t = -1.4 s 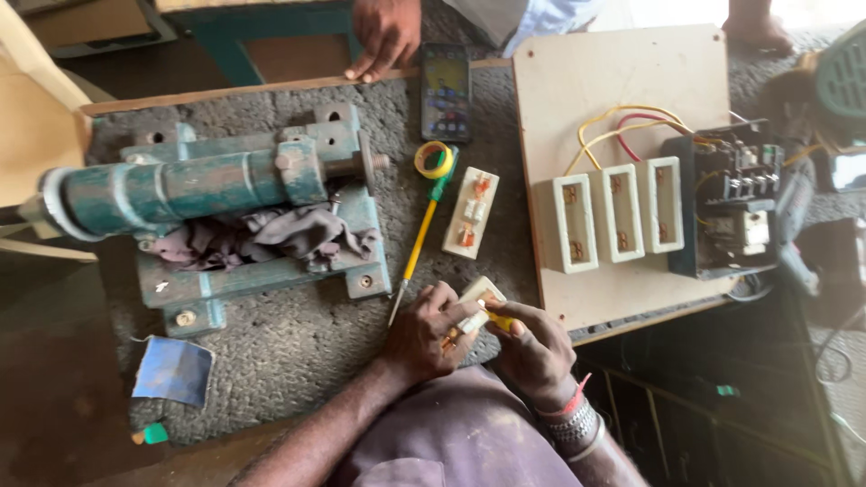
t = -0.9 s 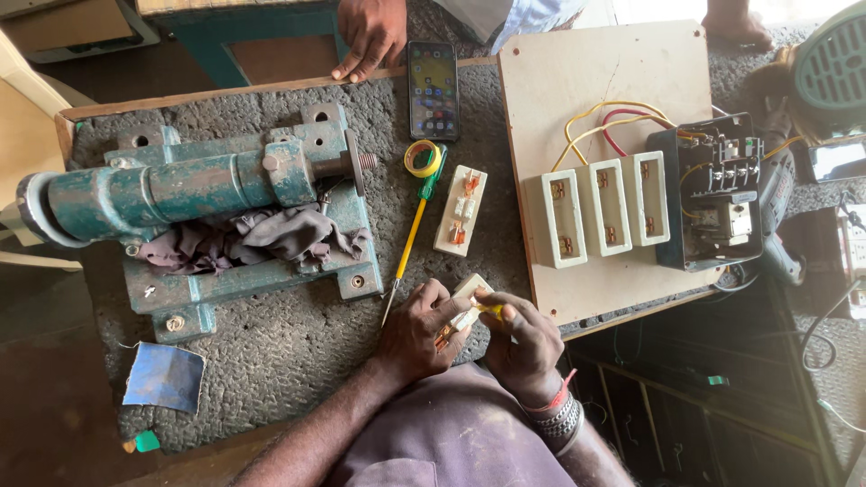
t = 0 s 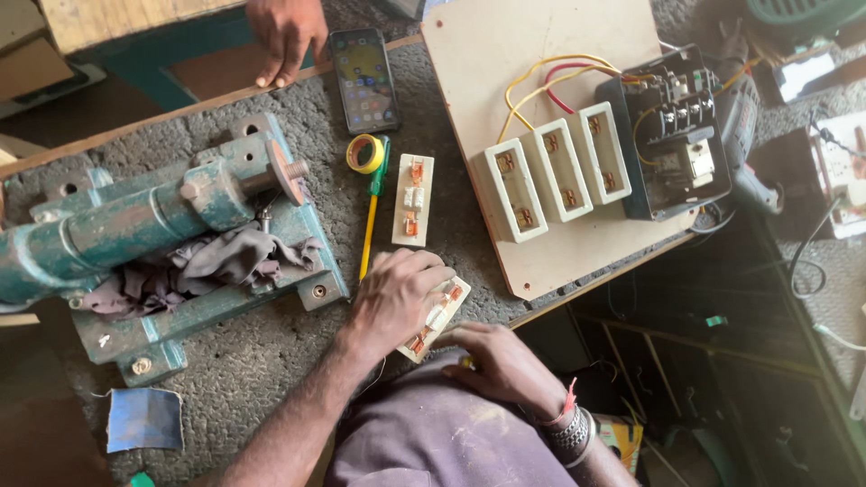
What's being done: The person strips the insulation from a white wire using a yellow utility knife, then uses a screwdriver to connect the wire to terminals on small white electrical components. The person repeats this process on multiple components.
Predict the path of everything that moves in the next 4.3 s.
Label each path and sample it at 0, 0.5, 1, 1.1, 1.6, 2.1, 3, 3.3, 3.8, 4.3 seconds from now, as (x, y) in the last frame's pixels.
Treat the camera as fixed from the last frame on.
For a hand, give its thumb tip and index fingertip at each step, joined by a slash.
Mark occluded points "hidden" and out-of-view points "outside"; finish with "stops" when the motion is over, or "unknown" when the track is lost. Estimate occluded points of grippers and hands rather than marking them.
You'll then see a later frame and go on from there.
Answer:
white ceramic fuse carrier: (433, 319) (443, 304) (430, 308) (428, 312) (433, 314) (434, 312) (431, 310) (432, 316) stops
small yellow-handled screwdriver: (467, 361) (463, 329) (460, 291) (481, 322) (530, 338) (476, 302) (505, 283) (502, 316) (476, 322) (475, 330)
thin white wire: (377, 375) (386, 382) (396, 391) (399, 393) (453, 386) (414, 370) (452, 343) (455, 361) (444, 368) (446, 371)
left hand: (440, 295)/(447, 274) (437, 356)/(423, 305) (418, 343)/(416, 328) (383, 295)/(386, 281) (451, 342)/(447, 268) (440, 323)/(439, 267) (434, 294)/(436, 269) (433, 295)/(443, 274) (432, 296)/(442, 274) (434, 306)/(433, 280)
right hand: (450, 372)/(439, 347) (439, 262)/(432, 253) (438, 299)/(428, 291) (462, 330)/(449, 323) (493, 343)/(513, 350) (451, 301)/(443, 296) (480, 281)/(468, 275) (480, 310)/(465, 286) (471, 324)/(449, 290) (468, 330)/(445, 302)

